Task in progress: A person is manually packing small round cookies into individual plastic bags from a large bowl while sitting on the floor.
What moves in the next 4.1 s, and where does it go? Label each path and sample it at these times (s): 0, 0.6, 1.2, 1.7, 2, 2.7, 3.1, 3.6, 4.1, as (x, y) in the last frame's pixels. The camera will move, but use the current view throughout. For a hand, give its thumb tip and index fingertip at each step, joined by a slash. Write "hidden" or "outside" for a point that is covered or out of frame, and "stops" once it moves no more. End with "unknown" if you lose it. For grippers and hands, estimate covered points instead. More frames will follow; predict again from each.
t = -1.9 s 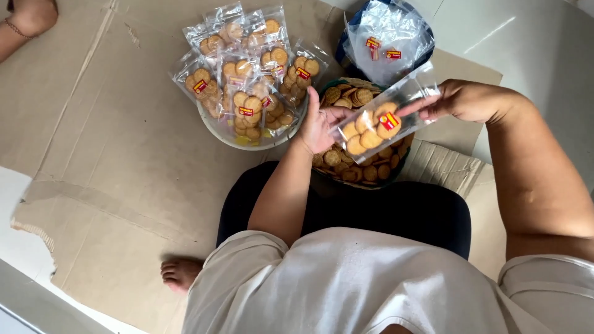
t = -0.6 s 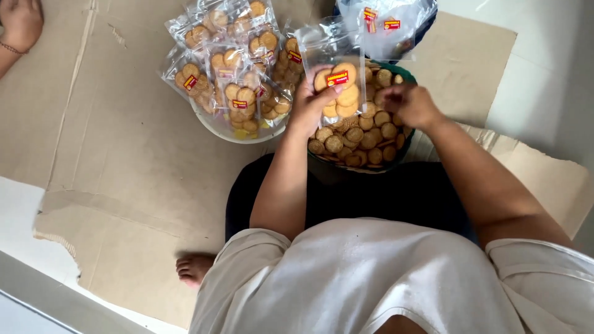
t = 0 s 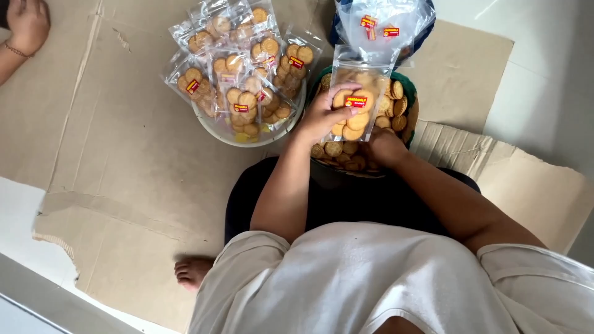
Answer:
clear zip bag of cookies with red label: (356, 97) (374, 115) (374, 121) (375, 123) (360, 112) (347, 96) (358, 108) (364, 119) (364, 120)
small round cookie: hidden (411, 74) (377, 109) (369, 107) (357, 99) (336, 81) (351, 95) (361, 106) (361, 109)
left hand: (359, 113)/(359, 86) (360, 133)/(375, 109) (373, 137)/(376, 118) (376, 128)/(376, 121) (364, 115)/(362, 112) (349, 94)/(351, 92) (360, 111)/(358, 108) (358, 124)/(364, 116) (358, 126)/(364, 118)
right hand: (366, 143)/(366, 139) (423, 76)/(434, 69) (390, 120)/(391, 105) (378, 107)/(386, 98) (371, 97)/(371, 87) (366, 152)/(359, 141) (396, 101)/(402, 92) (406, 79)/(416, 65) (409, 77)/(415, 64)

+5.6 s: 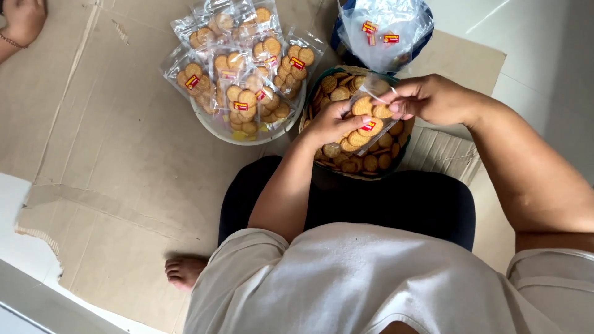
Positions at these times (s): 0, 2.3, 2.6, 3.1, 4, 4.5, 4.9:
clear zip bag of cookies with red label: (370, 119) (355, 120) (365, 130) (362, 129) (351, 131) (362, 149) (361, 160)
small round cookie: (363, 106) (351, 108) (357, 119) (354, 119) hidden hidden hidden
small round cookie: (383, 110) (369, 115) (374, 129) (369, 128) hidden hidden hidden
left hand: (365, 123)/(369, 117) (359, 128)/(359, 113) (357, 139)/(363, 122) (359, 142)/(362, 124) (353, 124)/(353, 114) (361, 130)/(361, 127) (359, 136)/(357, 139)
right hand: (398, 109)/(380, 100) (545, 226)/(575, 213) (401, 131)/(411, 95) (384, 134)/(389, 103) (367, 114)/(376, 97) (388, 133)/(389, 138) (391, 146)/(388, 153)

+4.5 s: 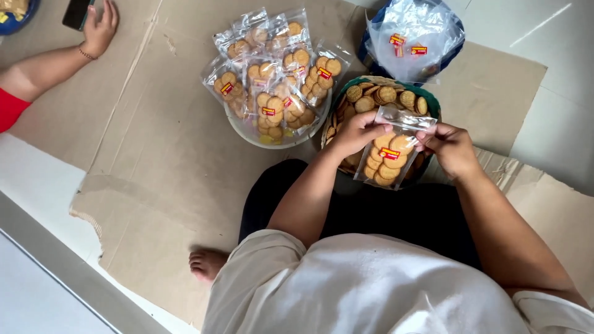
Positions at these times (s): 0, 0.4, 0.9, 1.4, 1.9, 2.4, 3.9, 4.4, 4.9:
clear zip bag of cookies with red label: (392, 148) (404, 161) (417, 165) (431, 158) (423, 165) (336, 125) (285, 95) stops
left hand: (392, 128)/(392, 125) (389, 134)/(387, 137) (393, 135)/(391, 140) (406, 166)/(400, 138) (393, 163)/(388, 133) (298, 115)/(296, 98) (242, 184)/(208, 169) (255, 205)/(221, 186) (258, 200)/(227, 194)
right hand: (420, 134)/(420, 138) (421, 146)/(418, 153) (420, 151)/(418, 155) (420, 145)/(419, 149) (427, 139)/(422, 144) (419, 150)/(418, 158) (343, 75)/(357, 60) (339, 108)/(377, 84) (349, 117)/(389, 100)

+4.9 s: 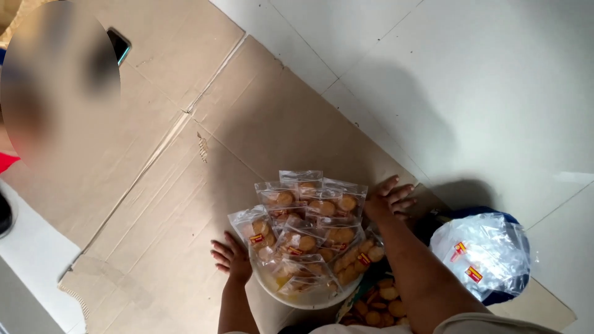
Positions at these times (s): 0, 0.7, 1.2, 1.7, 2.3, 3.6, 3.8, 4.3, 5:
clear zip bag with red label: hidden hidden hidden hidden hidden (442, 112) (445, 113) (455, 128) (412, 206)
left hand: (253, 245)/(224, 233) (258, 258)/(226, 250) (234, 208)/(219, 205) (282, 190)/(258, 182) (271, 189)/(259, 177) (347, 216)/(348, 212) (348, 219)/(350, 214) (348, 228)/(347, 221) (382, 180)/(424, 190)
right hand: (358, 185)/(398, 176) (352, 184)/(358, 171) unknown

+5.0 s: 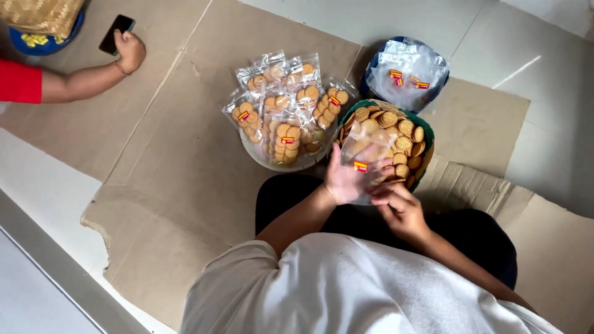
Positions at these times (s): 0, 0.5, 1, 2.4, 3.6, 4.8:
clear zip bag with red label: (364, 161) (351, 181) (348, 192) (373, 183) (342, 145) (352, 152)
left hand: (333, 144)/(373, 144) (334, 149)/(361, 147) (346, 162)/(366, 163) (357, 193)/(380, 175) (318, 139)/(346, 143) (331, 141)/(354, 153)
right hand: (373, 200)/(371, 201) (362, 190)/(367, 172) (358, 173)/(365, 154) (391, 174)/(394, 172) (393, 114)/(395, 117) (420, 125)/(421, 123)

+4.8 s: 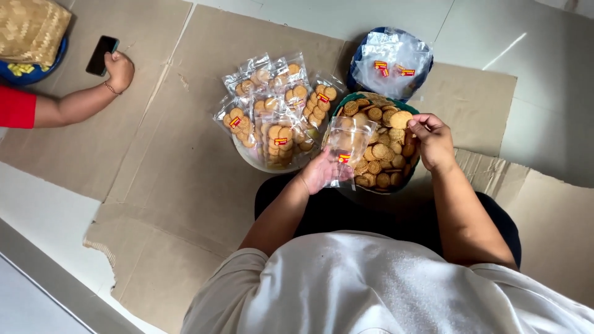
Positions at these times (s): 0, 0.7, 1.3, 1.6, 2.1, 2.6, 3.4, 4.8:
clear zip bag with red label: (346, 153) (358, 168) (356, 171) (354, 167) (342, 158) (352, 169) (353, 172) (357, 171)
small round cookie: (401, 120) (381, 136) (350, 175) (348, 169) (337, 158) (346, 171) (348, 172) hidden
small round cookie: hidden hidden hidden hidden hidden (383, 131) (360, 169) hidden
left hand: (323, 145)/(348, 154) (337, 159)/(356, 169) (351, 187)/(354, 175) (351, 181)/(351, 173) (344, 171)/(342, 166) (348, 182)/(347, 175) (352, 179)/(349, 178) (355, 183)/(351, 177)
right hand: (411, 122)/(412, 119) (387, 139)/(395, 129) (377, 165)/(376, 159) (392, 138)/(390, 127) (379, 168)/(375, 156) (387, 133)/(395, 125) (372, 173)/(372, 165) (366, 175)/(363, 168)

